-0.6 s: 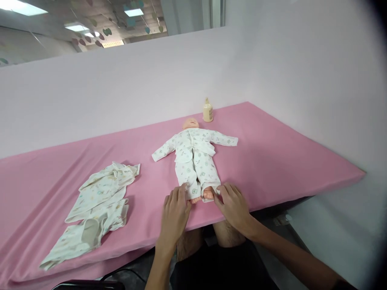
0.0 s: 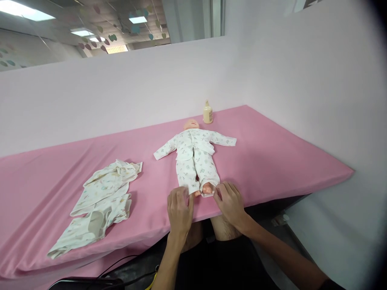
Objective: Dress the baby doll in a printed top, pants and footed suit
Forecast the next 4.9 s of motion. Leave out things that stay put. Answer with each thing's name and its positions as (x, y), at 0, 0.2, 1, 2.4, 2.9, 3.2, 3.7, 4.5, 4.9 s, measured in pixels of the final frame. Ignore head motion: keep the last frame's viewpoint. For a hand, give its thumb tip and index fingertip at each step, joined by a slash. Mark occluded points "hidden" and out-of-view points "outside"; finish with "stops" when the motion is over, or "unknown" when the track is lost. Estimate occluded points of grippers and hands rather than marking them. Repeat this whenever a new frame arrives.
white printed baby pants: (197, 168) (196, 170) (197, 172) (200, 178) stops
left hand: (190, 193)/(188, 189) (189, 197)/(191, 193) (195, 206)/(196, 204) (187, 156)/(190, 159) (178, 164)/(177, 157) (175, 163)/(178, 163) (177, 157)/(177, 157) (183, 157)/(186, 152) (192, 156)/(194, 151)
right hand: (218, 190)/(217, 195) (225, 201)/(223, 203) (221, 192)/(218, 189) (205, 155)/(202, 155) (214, 158)/(216, 159) (216, 147)/(220, 150) (213, 153)/(215, 157) (201, 148)/(203, 143) (199, 147)/(197, 149)

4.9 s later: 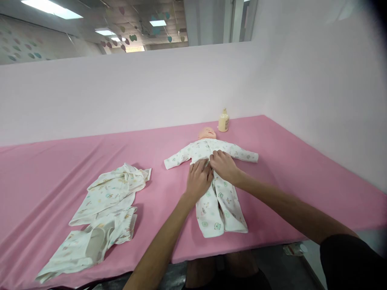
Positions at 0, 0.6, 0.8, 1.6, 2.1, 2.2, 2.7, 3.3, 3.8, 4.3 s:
white printed baby top: (209, 150) (207, 148) (210, 145) (216, 141) (213, 138) (213, 138) (211, 141) (211, 140) (211, 141) (211, 146)
left hand: (210, 170)/(212, 164) (209, 172)/(211, 164) (209, 167)/(209, 156) (205, 158)/(209, 157) (204, 149)/(206, 148) (205, 150)/(207, 152) (207, 149)/(208, 150) (204, 144)/(207, 144) (204, 142)/(205, 141) (207, 143)/(207, 146)
right hand: (218, 161)/(214, 162) (214, 160)/(216, 163) (215, 159)/(217, 162) (222, 153)/(224, 155) (212, 146)/(211, 147) (214, 148)/(210, 150) (213, 146)/(214, 148) (217, 143)/(220, 145) (211, 139)/(211, 141) (209, 140)/(209, 142)

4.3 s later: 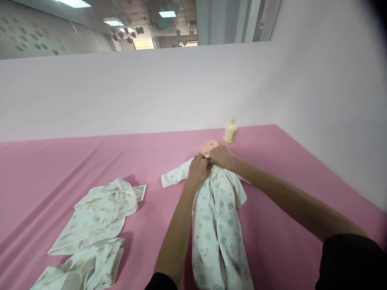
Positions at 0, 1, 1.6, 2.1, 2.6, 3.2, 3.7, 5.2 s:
white printed baby top: (215, 170) (232, 169) (240, 181) (186, 174) (185, 176) (190, 176) (186, 177) (246, 180)
left hand: (211, 164)/(211, 165) (192, 155)/(195, 155) (190, 162)/(184, 161) (175, 163)/(176, 160) (177, 167)/(176, 164) (176, 166)/(175, 165) (172, 168)/(173, 165) (167, 158)/(166, 160)
right hand: (214, 159)/(214, 160) (238, 151)/(239, 155) (216, 158)/(216, 156) (191, 172)/(190, 167) (194, 172)/(191, 166) (204, 163)/(200, 156) (184, 166)/(181, 164) (259, 160)/(262, 167)

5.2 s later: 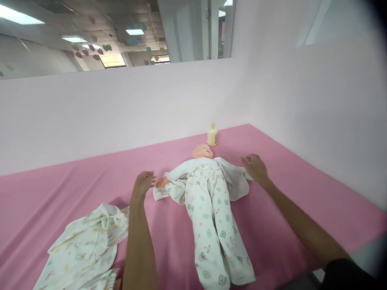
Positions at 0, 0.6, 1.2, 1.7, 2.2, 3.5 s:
left hand: (155, 171)/(154, 174) (224, 166)/(221, 164) (219, 173)/(219, 164) (231, 170)/(232, 166) (235, 170)/(234, 165) (218, 165)/(216, 160)
right hand: (240, 157)/(244, 162) (250, 167)/(251, 172) (268, 160)/(265, 163) (236, 169)/(243, 172) (249, 170)/(255, 171) (250, 169)/(250, 168)

